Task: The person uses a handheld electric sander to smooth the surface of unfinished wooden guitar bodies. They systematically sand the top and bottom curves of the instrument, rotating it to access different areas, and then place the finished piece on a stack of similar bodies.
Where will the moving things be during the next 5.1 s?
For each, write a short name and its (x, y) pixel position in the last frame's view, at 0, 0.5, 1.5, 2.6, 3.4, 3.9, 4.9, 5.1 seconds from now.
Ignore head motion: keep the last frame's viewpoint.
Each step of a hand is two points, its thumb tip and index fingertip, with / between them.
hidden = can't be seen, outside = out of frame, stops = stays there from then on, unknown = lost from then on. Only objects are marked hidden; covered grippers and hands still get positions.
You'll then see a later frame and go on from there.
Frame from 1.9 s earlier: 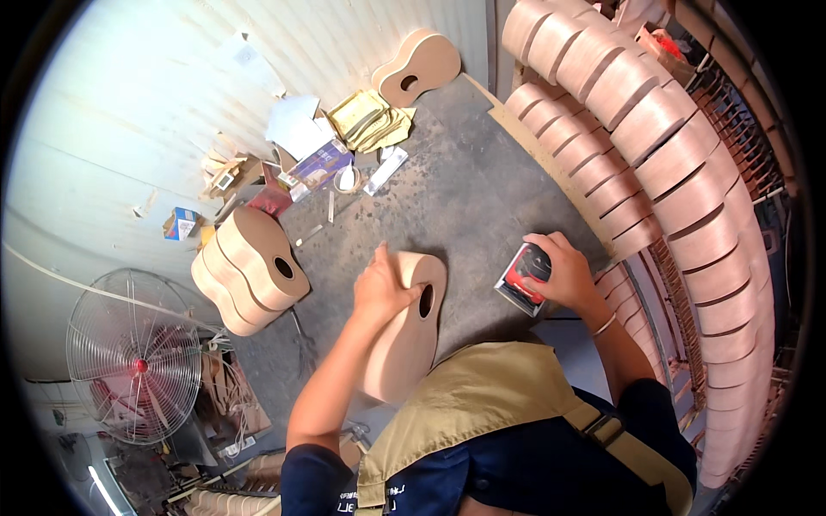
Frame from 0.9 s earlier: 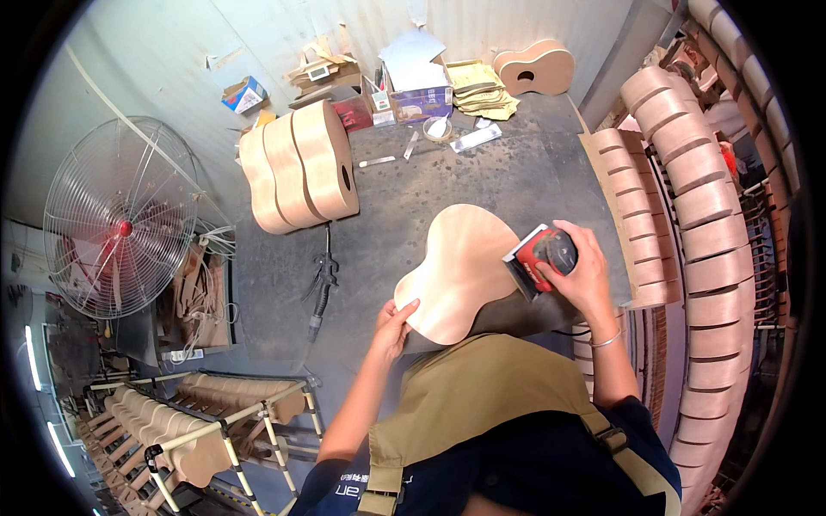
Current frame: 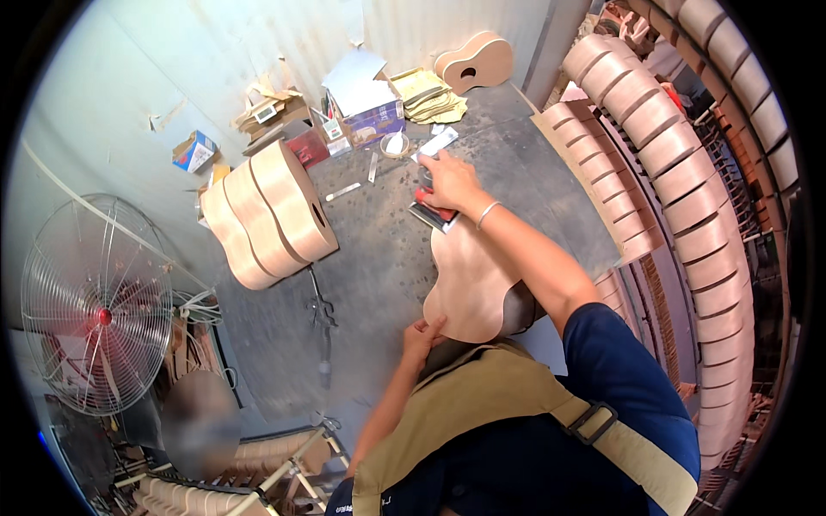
red and black electric sander: (435, 206) (477, 212) (482, 240) (446, 317) (513, 266) (556, 257) (529, 217) (524, 211)
unfinished wooden guitar body: (471, 280) (473, 279) (469, 272) (472, 266) (461, 268) (449, 257) (456, 263) (448, 274)
left hand: (443, 318)/(440, 319) (436, 320)/(437, 323) (422, 312)/(436, 308) (423, 312)/(432, 306) (413, 314)/(427, 315) (433, 284)/(393, 283) (460, 300)/(412, 270) (444, 321)/(400, 290)
right hand: (420, 201)/(420, 176) (470, 210)/(473, 183) (480, 235)/(489, 208) (443, 332)/(442, 303) (516, 269)/(525, 239) (562, 262)/(573, 228) (531, 229)/(553, 192) (528, 209)/(549, 180)

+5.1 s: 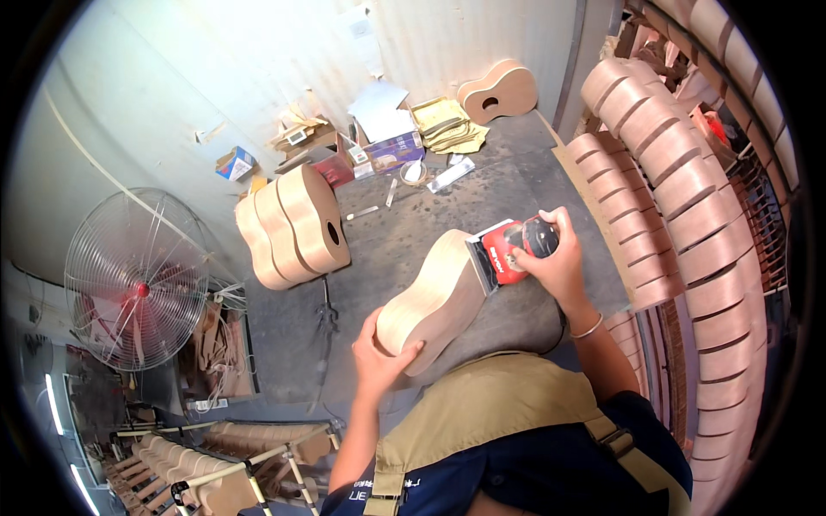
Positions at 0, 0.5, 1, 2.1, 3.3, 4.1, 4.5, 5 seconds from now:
red and black electric sander: (512, 250) (513, 299) (563, 275) (504, 296) (483, 279) (516, 287) (548, 306) (544, 317)
unfinished wooden guitar body: (434, 301) (421, 323) (463, 280) (423, 304) (393, 341) (394, 317) (349, 204) (353, 205)
left hand: (421, 343)/(388, 309) (394, 380)/(369, 337) (470, 288)/(437, 243) (454, 315)/(400, 283) (393, 376)/(343, 369) (393, 344)/(345, 320) (367, 214)/(320, 216) (369, 225)/(321, 218)
right hand: (517, 249)/(543, 221) (519, 288)/(537, 272) (566, 285)/(602, 258) (511, 314)/(543, 266) (485, 270)/(503, 247) (520, 283)/(540, 257) (553, 306)/(576, 282) (546, 319)/(571, 294)

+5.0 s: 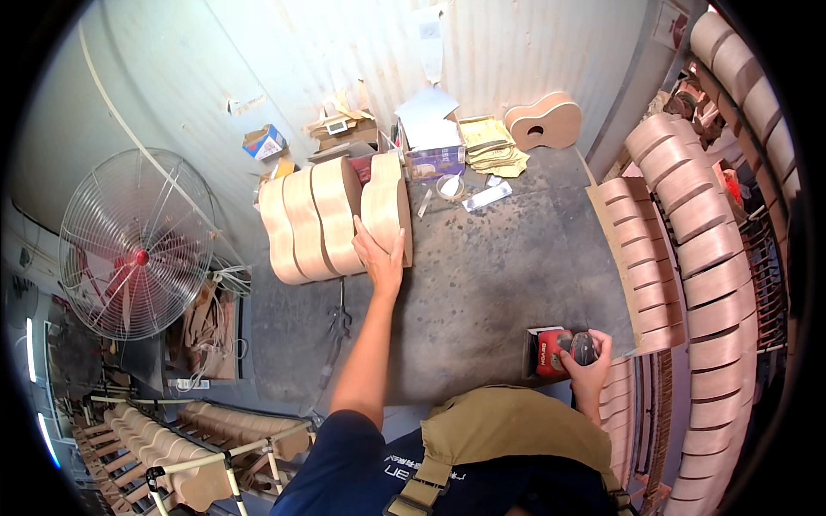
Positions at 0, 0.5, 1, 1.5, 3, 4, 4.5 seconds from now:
red and black electric sander: (560, 351) (552, 352) (553, 351) (548, 346) (562, 343) (543, 356) (543, 352)
unfinished wooden guitar body: (338, 215) (338, 215) (338, 215) (338, 215) (471, 360) stops
left hand: (401, 233)/(351, 217) (401, 238)/(356, 228) (408, 227)/(368, 225) (416, 231)/(367, 221) (460, 363)/(450, 299) (486, 350)/(488, 287) (477, 359)/(475, 292)
right hand: (562, 354)/(588, 332) (554, 355)/(580, 332) (555, 353)/(581, 330) (550, 348)/(576, 324) (594, 317)/(570, 306) (544, 391)/(538, 359) (544, 389)/(542, 347)

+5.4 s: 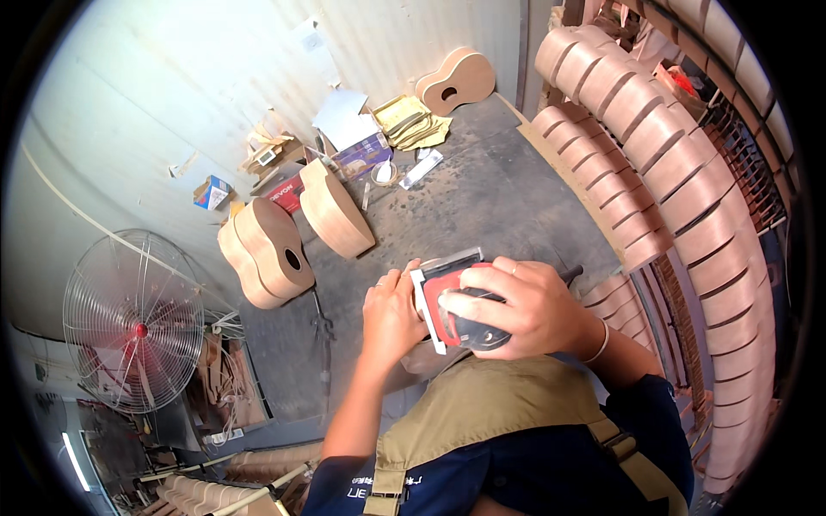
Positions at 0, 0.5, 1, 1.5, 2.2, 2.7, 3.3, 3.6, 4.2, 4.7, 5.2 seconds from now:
red and black electric sander: (458, 302) (477, 300) (492, 294) (460, 303) (447, 297) (463, 311) (441, 311) (441, 309) (442, 315) (407, 292) (411, 302)
unfinished wooden guitar body: (426, 344) (426, 323) (427, 323) (420, 327) (417, 339) (401, 324) (388, 333) (387, 332) (389, 330) (388, 341) (378, 342)
left hand: (433, 316)/(414, 261) (427, 325)/(405, 269) (422, 331)/(396, 278) (428, 324)/(407, 267) (422, 307)/(399, 260) (400, 329)/(364, 283) (389, 342)/(353, 299) (389, 342)/(350, 300) (374, 345)/(343, 306) (370, 353)/(334, 312) (365, 354)/(329, 316)
right hand: (480, 331)/(450, 304) (487, 313)/(478, 269) (496, 297)/(481, 255) (472, 317)/(449, 276) (468, 336)/(442, 301) (471, 321)/(472, 284) (450, 317)/(440, 276) (448, 315)/(436, 277) (447, 325)/(429, 288) (416, 298)/(404, 256) (418, 307)/(402, 271)

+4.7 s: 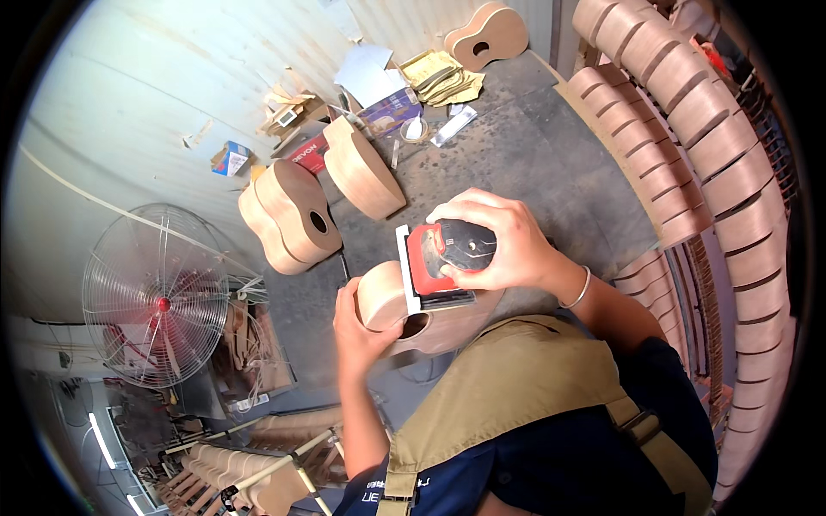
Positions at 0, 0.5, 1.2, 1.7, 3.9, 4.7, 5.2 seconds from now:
red and black electric sander: (443, 259) (447, 270) (453, 276) (456, 270) (468, 260) (466, 262) (516, 241)
left hand: (400, 322)/(362, 279) (394, 323)/(357, 283) (397, 325)/(359, 285) (398, 326)/(361, 283) (389, 324)/(350, 287) (386, 319)/(350, 285) (398, 329)/(342, 307)
right hand: (452, 266)/(440, 220) (454, 276)/(438, 236) (456, 287)/(441, 249) (459, 277)/(443, 237) (471, 273)/(454, 241) (470, 293)/(447, 264) (521, 243)/(526, 202)

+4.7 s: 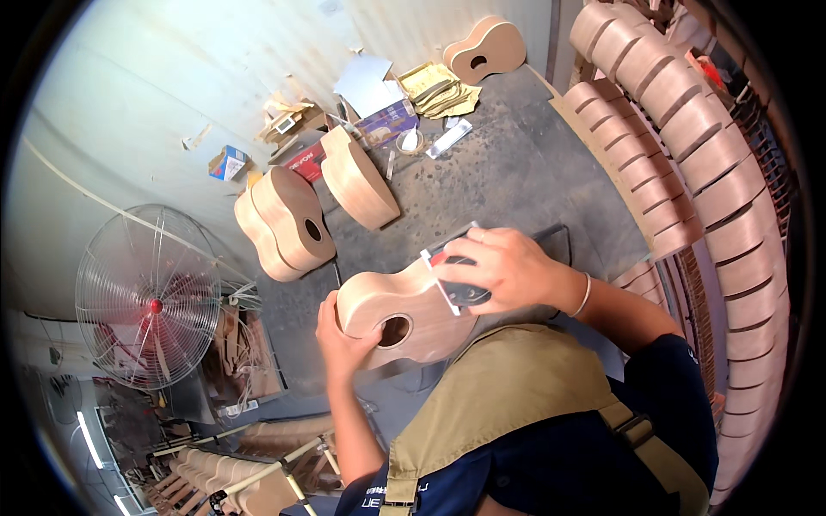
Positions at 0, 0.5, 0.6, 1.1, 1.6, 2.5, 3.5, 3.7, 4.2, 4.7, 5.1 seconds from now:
red and black electric sander: (460, 272) (509, 253) (502, 248) (476, 247) (476, 258) (480, 266) (465, 243) (476, 235) (465, 238) (470, 233) (457, 240)
unfinished wooden guitar body: (407, 312) (406, 309) (410, 299) (416, 299) (429, 297) (428, 297) (414, 301) stops
left hand: (379, 327)/(343, 293) (391, 338)/(335, 315) (408, 332)/(347, 305) (422, 328)/(395, 306) (443, 328)/(419, 304) (438, 327)/(409, 304) (415, 326)/(385, 305) (412, 336)/(382, 317) (411, 333)/(382, 313) (408, 333)/(378, 313) (401, 336)/(371, 317)
right hand: (462, 303)/(441, 274) (513, 255)/(519, 214) (510, 253)/(517, 206) (485, 265)/(479, 210) (480, 275)/(465, 224) (482, 283)/(483, 229) (473, 260)/(478, 209) (482, 236)/(495, 191) (471, 255)/(472, 204) (476, 241)/(482, 196) (465, 256)/(472, 207)

